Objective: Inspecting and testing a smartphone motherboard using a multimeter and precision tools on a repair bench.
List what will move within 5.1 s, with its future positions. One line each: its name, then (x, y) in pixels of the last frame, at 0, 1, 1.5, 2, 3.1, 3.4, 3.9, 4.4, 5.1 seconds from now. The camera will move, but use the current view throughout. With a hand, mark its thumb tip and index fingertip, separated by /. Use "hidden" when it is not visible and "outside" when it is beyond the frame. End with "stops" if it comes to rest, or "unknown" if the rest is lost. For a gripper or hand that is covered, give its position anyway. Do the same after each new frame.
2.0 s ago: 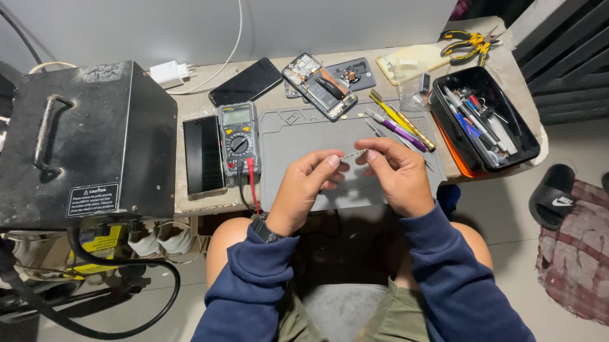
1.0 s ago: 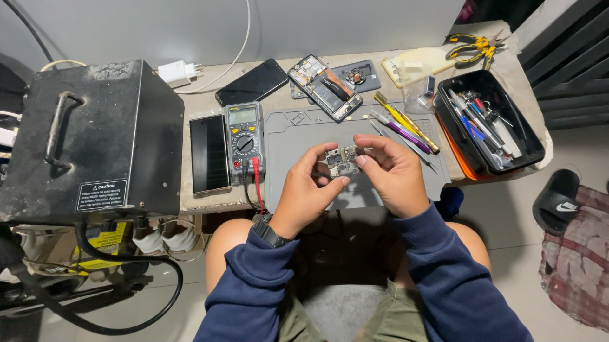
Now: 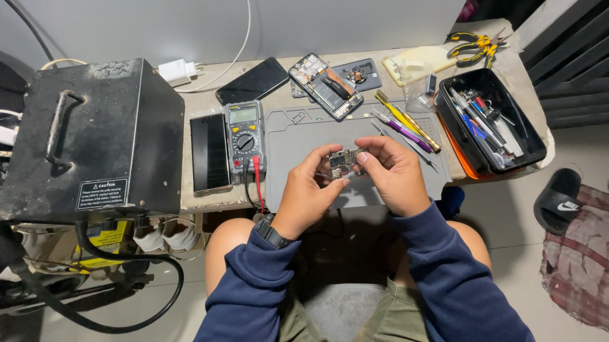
smartphone motherboard: (346, 162) (363, 162) (364, 161) (383, 166) (389, 173) (389, 173) (389, 172) (376, 170) (354, 169)
left hand: (344, 182)/(340, 148) (360, 181)/(353, 149) (354, 179)/(348, 143) (377, 184)/(369, 141) (389, 196)/(382, 159) (391, 196)/(384, 159) (390, 195)/(379, 157) (379, 189)/(369, 153) (335, 170)/(331, 144)
right hand: (359, 154)/(357, 140) (379, 151)/(377, 136) (380, 153)/(378, 138) (400, 153)/(395, 142) (405, 152)/(399, 143) (404, 152)/(398, 143) (404, 151)/(398, 142) (389, 148)/(385, 138) (367, 148)/(362, 143)

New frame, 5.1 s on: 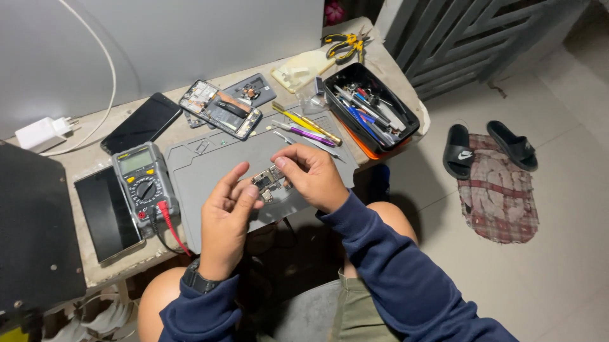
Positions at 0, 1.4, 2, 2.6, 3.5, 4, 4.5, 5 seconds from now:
smartphone motherboard: (271, 182) (272, 181) (275, 180) (277, 176) (281, 180) (290, 199) (301, 221) (317, 252)
left hand: (253, 189)/(243, 164) (253, 182)/(256, 166) (268, 189)/(258, 164) (287, 196)/(264, 163) (286, 201)/(262, 166) outside/(324, 309) unknown
right hand: (276, 159)/(272, 156) (279, 159)/(273, 165) (282, 157)/(277, 163) (287, 151)/(280, 168) (297, 139)/(283, 180) (315, 135)/(283, 162) (312, 137)/(281, 164) (294, 154)/(286, 152)

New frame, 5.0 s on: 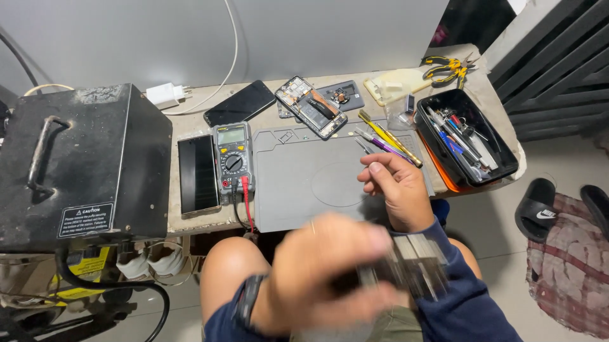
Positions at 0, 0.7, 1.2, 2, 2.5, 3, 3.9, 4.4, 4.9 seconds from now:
smartphone motherboard: (404, 266) (309, 159) (303, 162) (301, 165) (303, 167) (312, 166) (310, 167) (319, 165) (331, 165)
silver precision blade tool: (367, 150) (367, 150) (364, 145) (368, 145) (363, 135) (360, 135) (367, 136) (376, 141) (364, 160)
left hand: (384, 288)/(374, 243) (312, 172)/(292, 154) (309, 174)/(288, 155) (306, 179)/(285, 158) (307, 181)/(287, 161) (315, 178)/(296, 160) (314, 180)/(294, 160) (317, 181)/(303, 154) (326, 180)/(315, 152)
right hand: (372, 165)/(364, 161) (380, 158)/(381, 154) (373, 149)/(377, 146) (365, 139)/(368, 130) (370, 129)/(372, 126) (359, 137)/(363, 131) (367, 137)/(370, 132) (372, 142)/(378, 136) (361, 159)/(367, 155)

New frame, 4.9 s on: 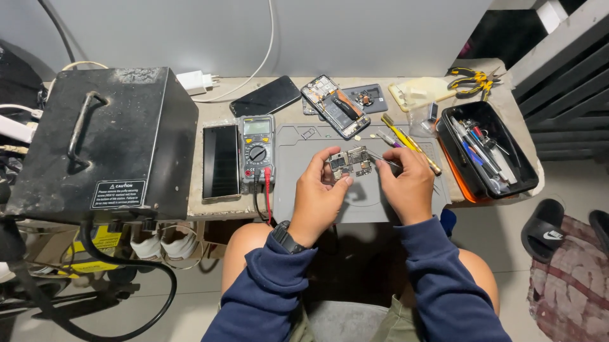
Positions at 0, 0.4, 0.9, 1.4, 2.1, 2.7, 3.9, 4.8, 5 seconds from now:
smartphone motherboard: (350, 164) (363, 170) (365, 174) (359, 175) (356, 177) (356, 175) (350, 171) stops
silver precision blade tool: (386, 161) (372, 149) stops
left hand: (345, 179)/(336, 150) (355, 184)/(348, 154) (361, 190)/(357, 161) (345, 179)/(344, 158) (338, 175)/(342, 161) (338, 173)/(349, 167) (338, 184)/(339, 148) stops
right hand: (380, 161)/(386, 158) (389, 166)/(390, 153) (380, 170)/(380, 159) (374, 169)/(375, 158) (371, 170)/(371, 158) (370, 171)/(368, 160) (358, 183)/(362, 160) stops

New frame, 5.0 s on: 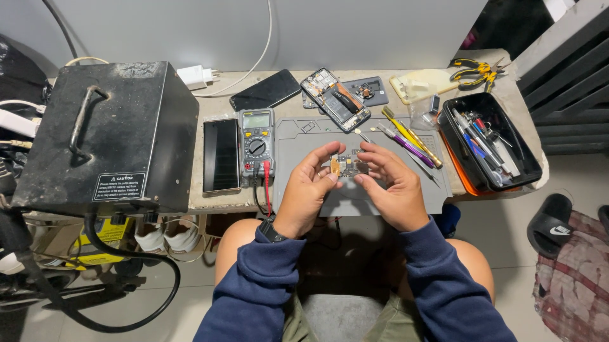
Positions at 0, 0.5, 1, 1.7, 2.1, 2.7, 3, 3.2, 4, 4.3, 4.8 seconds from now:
left hand: (337, 178)/(338, 143) (337, 170)/(335, 145) (337, 170)/(334, 150) (337, 169)/(334, 150) (337, 166)/(336, 153) (334, 166)/(335, 155) (339, 166)/(340, 155) (339, 164)/(341, 156) (344, 166)/(345, 160) stops

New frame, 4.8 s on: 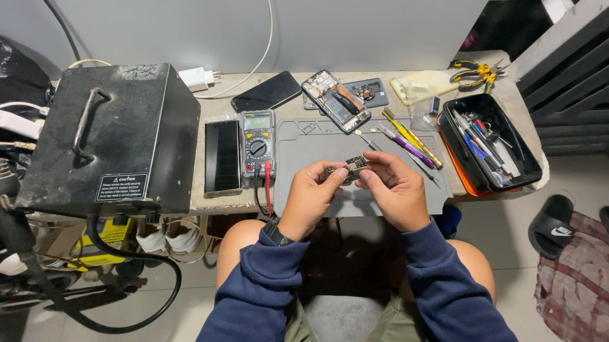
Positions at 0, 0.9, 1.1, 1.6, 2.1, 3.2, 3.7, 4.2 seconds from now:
smartphone motherboard: (346, 170) (359, 168) (361, 167) (358, 168) (349, 168) (348, 165) (359, 167) (353, 166)
left hand: (345, 170)/(347, 165) (361, 171)/(361, 165) (364, 173)/(364, 168) (365, 172)/(364, 176) (355, 174)/(354, 178) (352, 181)/(339, 147) (363, 183)/(348, 147) (356, 183)/(341, 146)
right hand: (364, 173)/(366, 154) (374, 171)/(376, 156) (377, 171)/(379, 156) (373, 171)/(375, 157) (365, 171)/(366, 157) (364, 177)/(367, 152) (373, 179)/(379, 151) (366, 182)/(372, 152)

